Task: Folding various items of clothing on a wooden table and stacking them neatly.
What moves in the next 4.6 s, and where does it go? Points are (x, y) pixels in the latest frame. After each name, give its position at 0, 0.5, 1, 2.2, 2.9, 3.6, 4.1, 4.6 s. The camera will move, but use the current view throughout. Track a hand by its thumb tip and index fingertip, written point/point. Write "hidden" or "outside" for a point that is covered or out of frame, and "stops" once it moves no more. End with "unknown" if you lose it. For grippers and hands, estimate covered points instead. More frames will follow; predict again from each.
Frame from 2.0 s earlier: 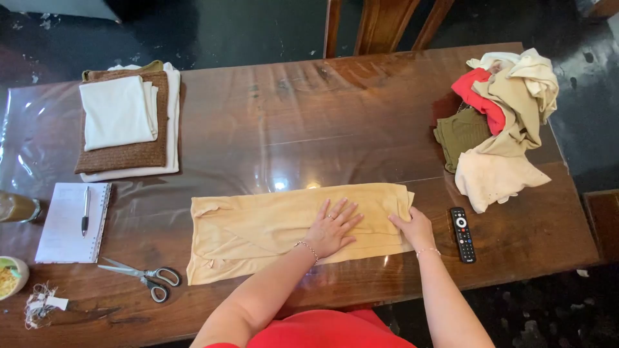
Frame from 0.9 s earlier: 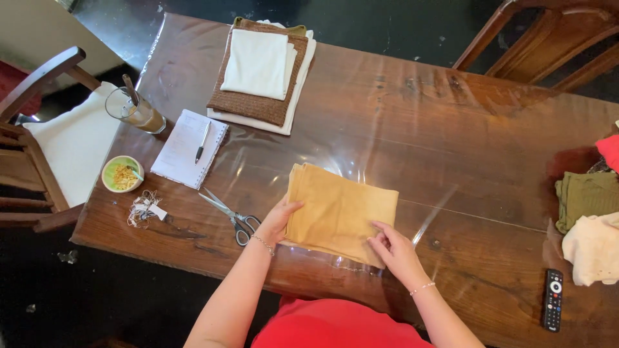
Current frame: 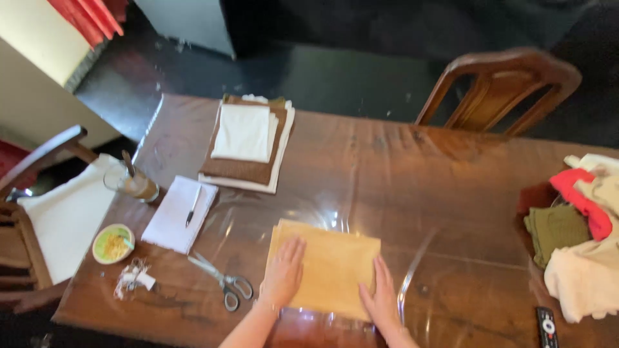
tan long-sleeve shirt: (327, 269) (327, 272) (383, 270) (373, 269) (355, 256) (226, 126) (237, 135) (244, 141)
left hand: (301, 260)/(302, 238) (311, 261)/(308, 257) (317, 202)/(353, 205) (344, 301)/(346, 295) (332, 235)/(331, 226) (199, 98)/(194, 98) (253, 143)/(246, 122) (226, 162)/(216, 163)
right hand: (361, 281)/(378, 256) (359, 268)/(356, 263) (383, 336)/(351, 308) (392, 301)/(403, 299) (376, 232)/(377, 223) (269, 110)/(278, 117) (292, 173)/(302, 160) (307, 243)/(306, 240)

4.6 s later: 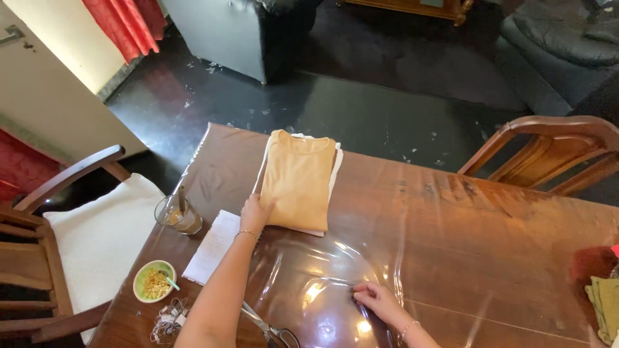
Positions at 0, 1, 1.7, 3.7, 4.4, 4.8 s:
tan long-sleeve shirt: (298, 182) (302, 146) (290, 170) (298, 180) stops
olive green ribbed top: (605, 304) (605, 304) hidden (606, 292) outside outside
left hand: (274, 201)/(261, 200) (276, 131)/(273, 134) (258, 199)/(251, 206) unknown
right hand: (357, 296)/(354, 291) (330, 140)/(331, 143) (313, 210)/(315, 216) (595, 314)/outside outside outside

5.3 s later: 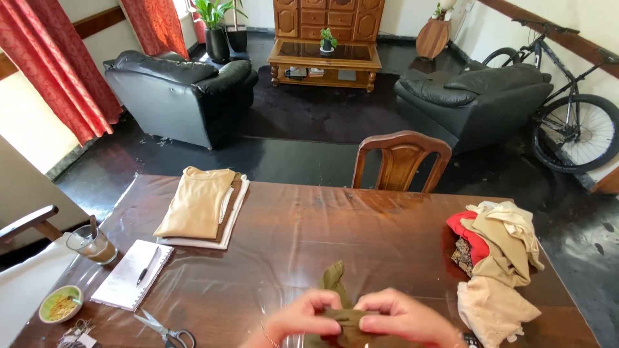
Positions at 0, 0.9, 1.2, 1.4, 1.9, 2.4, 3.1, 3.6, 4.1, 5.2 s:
olive green ribbed top: (343, 321) (317, 312) (319, 326) (320, 326) (318, 323) (320, 322) (311, 313) stops
small white clothing tag: hidden hidden outside outside outside outside (259, 347) (242, 338) (214, 344) hidden
left hand: (341, 331)/(335, 324) (271, 315)/(271, 312) outside outside outside outside outside/(272, 341) (226, 345)/(226, 346) (203, 339)/(200, 336) (75, 334)/outside
right hand: (359, 323)/(361, 331) outside/(354, 334) outside outside outside outside outside (244, 335)/(241, 335) (226, 330)/(221, 328) (268, 314)/(266, 311)

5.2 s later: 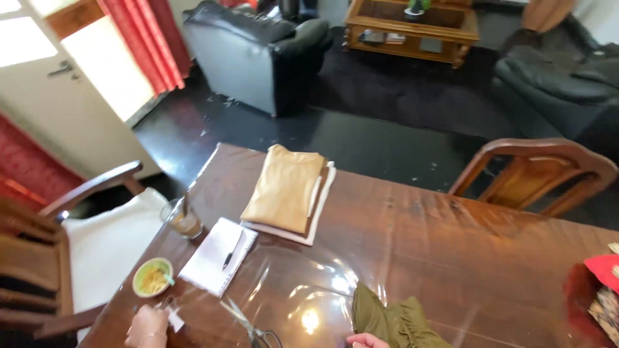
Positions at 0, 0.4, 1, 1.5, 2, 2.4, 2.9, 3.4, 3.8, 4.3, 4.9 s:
olive green ribbed top: (397, 324) (397, 324) outside outside outside (510, 300) (560, 220) outside outside (440, 343) (415, 342)
left hand: (168, 308)/(154, 320) (208, 324)/(203, 325) outside (400, 341)/outside (414, 264)/(424, 259) (465, 194)/(468, 200) (485, 119)/(482, 130) outside outside outside outside/(298, 337)
right hand: (358, 330)/(353, 324) outside outside outside outside outside outside outside (596, 172)/(581, 168) (360, 244)/(351, 247) (387, 298)/(379, 283)

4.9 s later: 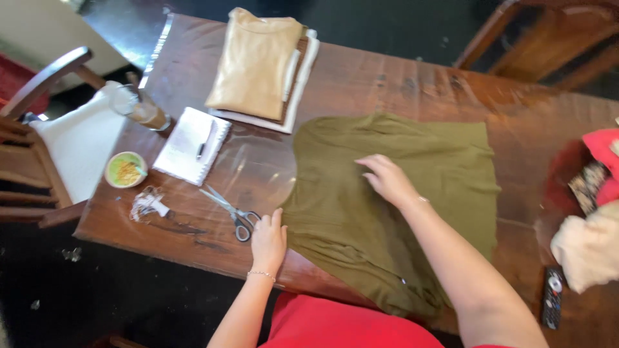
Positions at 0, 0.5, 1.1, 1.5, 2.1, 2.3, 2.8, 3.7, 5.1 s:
olive green ribbed top: (392, 213) (383, 201) (396, 208) (398, 210) (399, 193) (399, 192) (394, 188) (398, 189) (396, 218)
left hand: (286, 229)/(282, 213) (352, 286)/(355, 266) (343, 293)/(337, 283) (317, 281)/(324, 273) (328, 225)/(330, 215) (323, 218)/(330, 207) (293, 228)/(283, 217) (280, 210)/(277, 209) (319, 252)/(320, 250)
right hand: (367, 175)/(360, 162) (474, 292)/(495, 297) (474, 309)/(482, 305) (474, 320)/(476, 309) (464, 220)/(465, 217) (472, 209)/(472, 207) (478, 223)/(485, 217) (499, 242)/(511, 241) (390, 311)/(394, 300)

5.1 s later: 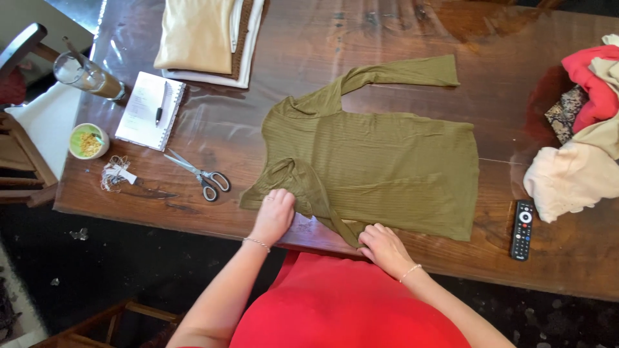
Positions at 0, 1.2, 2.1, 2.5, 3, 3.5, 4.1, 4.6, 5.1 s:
olive green ribbed top: (363, 166) (359, 166) (356, 167) (359, 163) (365, 167) (358, 169) (358, 166) (362, 167) (357, 180)
left hand: (290, 206)/(290, 204) (316, 208)/(316, 178) (294, 223)/(285, 202) (271, 220)/(267, 201) (329, 206)/(327, 178) (299, 120)/(295, 95) (297, 100)/(293, 99) (287, 121)/(279, 116) (279, 143)/(284, 135)
right hand: (360, 255)/(363, 244) (353, 103)/(358, 89) (433, 211)/(432, 197) (440, 219)/(439, 202) (394, 212)/(411, 187) (448, 138)/(451, 125) (444, 140)/(456, 132) (465, 158)/(463, 145) (460, 202)/(456, 197)

